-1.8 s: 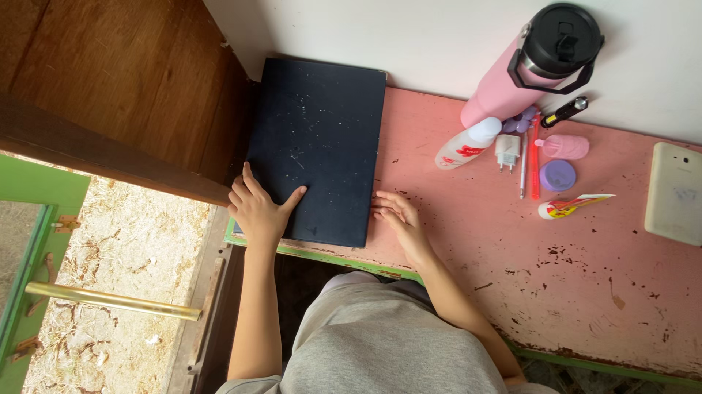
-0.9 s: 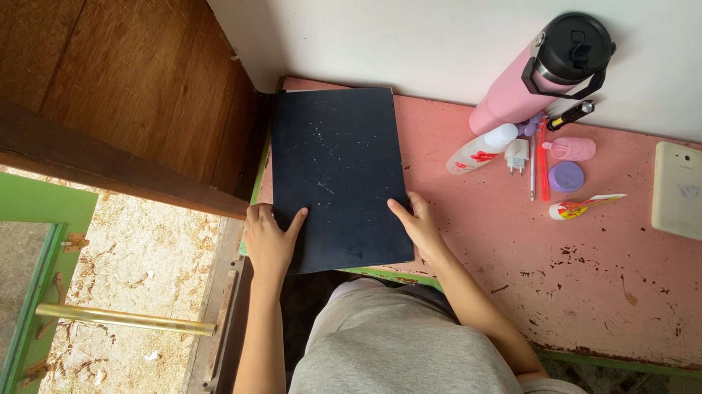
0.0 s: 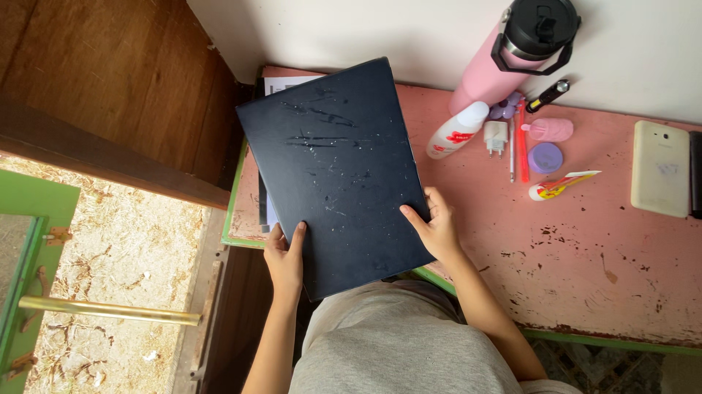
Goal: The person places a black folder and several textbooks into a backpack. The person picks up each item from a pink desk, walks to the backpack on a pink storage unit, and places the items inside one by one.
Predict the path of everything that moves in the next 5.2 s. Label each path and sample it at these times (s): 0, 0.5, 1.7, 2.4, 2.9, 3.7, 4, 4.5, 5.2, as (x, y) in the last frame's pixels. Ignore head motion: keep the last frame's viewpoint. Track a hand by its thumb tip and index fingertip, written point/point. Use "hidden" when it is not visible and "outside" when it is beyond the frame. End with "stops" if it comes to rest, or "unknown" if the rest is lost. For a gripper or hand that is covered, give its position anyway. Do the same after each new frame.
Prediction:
black folder: (341, 177) (375, 211) (461, 344) outside outside outside outside outside outside
left hand: (302, 224)/(301, 222) (344, 262)/(336, 254) outside/(412, 393) outside outside outside outside outside outside
right hand: (403, 207)/(410, 197) (447, 238)/(457, 225) (518, 324)/(509, 292) outside/(509, 383) outside outside outside outside outside

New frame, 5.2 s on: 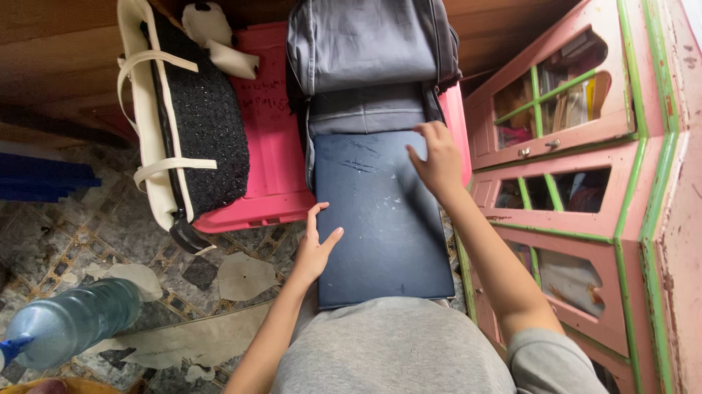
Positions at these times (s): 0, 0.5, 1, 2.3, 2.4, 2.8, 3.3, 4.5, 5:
black folder: (380, 214) (388, 218) (396, 215) (385, 216) (384, 214) (383, 209) (386, 201) (380, 188) (379, 182)
gray backpack: (373, 85) (373, 85) (379, 93) (373, 92) (382, 101) stops
left hand: (341, 231)/(325, 204) (350, 238)/(334, 214) (362, 235)/(344, 210) (343, 228)/(328, 210) (343, 224)/(328, 206) (343, 210)/(319, 193) (320, 194)/(316, 191) (352, 250)/(317, 184) (347, 231)/(320, 189)
right hand: (409, 149)/(417, 132) (360, 137)/(360, 119) (359, 127)/(357, 121) (430, 138)/(426, 128) (424, 146)/(423, 145) (439, 191)/(443, 187) (440, 191)/(429, 198) (436, 240)/(433, 162) (426, 218)/(431, 160)

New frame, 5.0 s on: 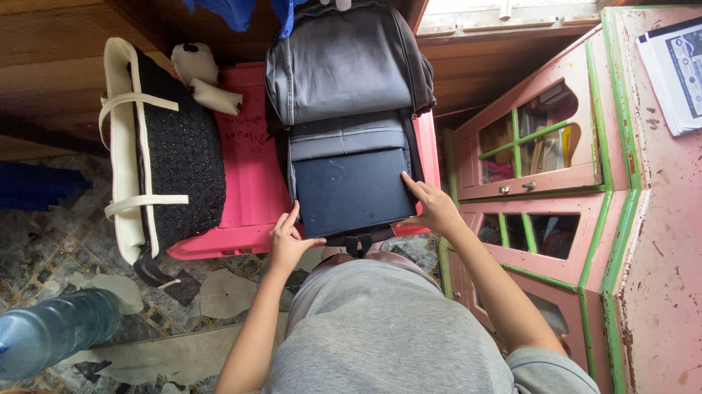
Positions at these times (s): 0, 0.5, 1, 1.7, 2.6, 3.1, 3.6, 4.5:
gray backpack: (349, 120) (349, 120) (349, 120) (349, 120) (319, 132) (321, 124) (329, 129) (334, 128)
left hand: (325, 242)/(297, 201) (326, 231)/(299, 204) (321, 236)/(290, 197) (316, 221)/(296, 221) (304, 221)/(293, 211) (300, 216)/(288, 198) (297, 149)/(297, 146) (288, 165)/(279, 153)
right hand: (401, 227)/(404, 171) (401, 220)/(417, 166) (393, 221)/(412, 170) (387, 211)/(413, 194) (389, 188)/(406, 170) (390, 183)/(407, 185) (386, 177)/(403, 195) (394, 180)/(386, 178)

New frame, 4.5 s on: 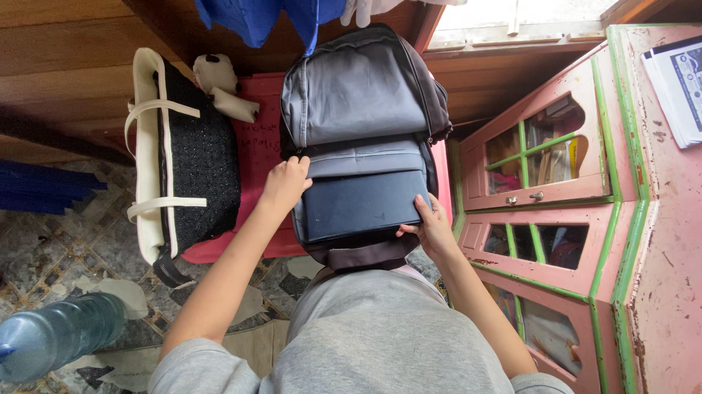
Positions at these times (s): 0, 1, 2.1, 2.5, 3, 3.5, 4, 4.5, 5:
black folder: (365, 205) (366, 198) (358, 191) (356, 194) (358, 198) (356, 194) (357, 195) (355, 200) (355, 201)
gray backpack: (362, 144) (357, 141) (351, 138) (347, 139) (349, 141) stops
left hand: (309, 181)/(302, 169) (376, 228)/(378, 189) (369, 217)/(373, 189) (372, 217)/(376, 189) (372, 222)/(373, 196) (390, 157)/(392, 151) (398, 156)/(396, 155) (396, 166)/(397, 163) (359, 218)/(357, 187)
right hand: (419, 195)/(409, 193) (410, 196)/(407, 194) (379, 257)/(377, 221) (386, 250)/(368, 235) (377, 264)/(369, 239) (398, 212)/(414, 164) (397, 212)/(410, 171) (397, 216)/(408, 176) (393, 220)/(407, 179)

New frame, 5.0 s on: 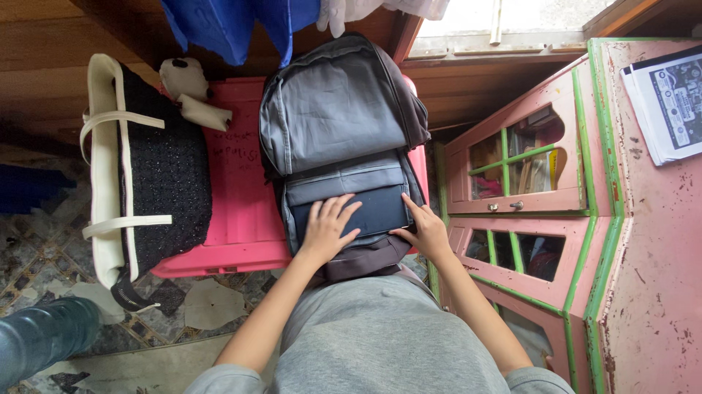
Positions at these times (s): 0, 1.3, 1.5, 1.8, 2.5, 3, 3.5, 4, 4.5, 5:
black folder: (353, 214) (360, 200) stops
gray backpack: (343, 160) (355, 145) stops
left hand: (358, 232)/(355, 202) (327, 264)/(326, 254) (330, 264)/(331, 248) (330, 264)/(326, 244) (429, 268)/(433, 252) (531, 257)/(541, 233) (621, 225)/(638, 207) (692, 176)/outside outside outside
right hand: (391, 233)/(405, 193) (416, 237)/(420, 242) (413, 232)/(415, 232) (420, 233)/(417, 226) (537, 258)/(538, 247) (662, 277)/(668, 263) outside outside outside outside

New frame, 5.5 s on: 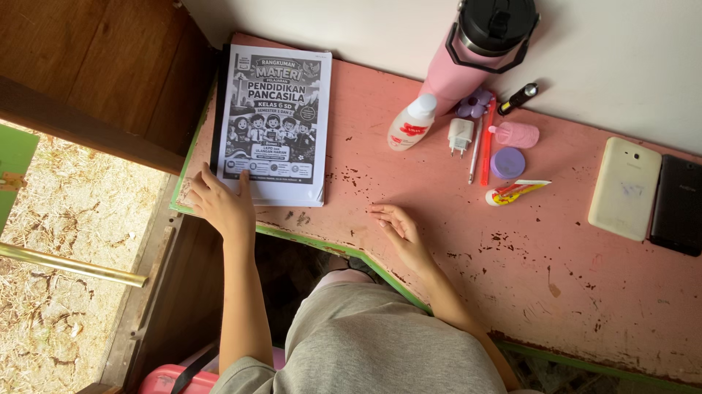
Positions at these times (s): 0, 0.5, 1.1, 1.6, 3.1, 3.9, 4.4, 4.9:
Pendidikan Pancasila textbook: (273, 124) (307, 134) (311, 172) (311, 177) (358, 253) (378, 337) outside outside
left hand: (247, 173)/(205, 167) (282, 189)/(263, 186) (291, 231)/(273, 195) (275, 213)/(266, 203) (419, 382)/(396, 364) outside outside outside
right hand: (381, 222)/(373, 210) (364, 192)/(365, 174) (356, 199)/(358, 185) (376, 223)/(371, 202) (508, 336)/(472, 298) outside outside outside

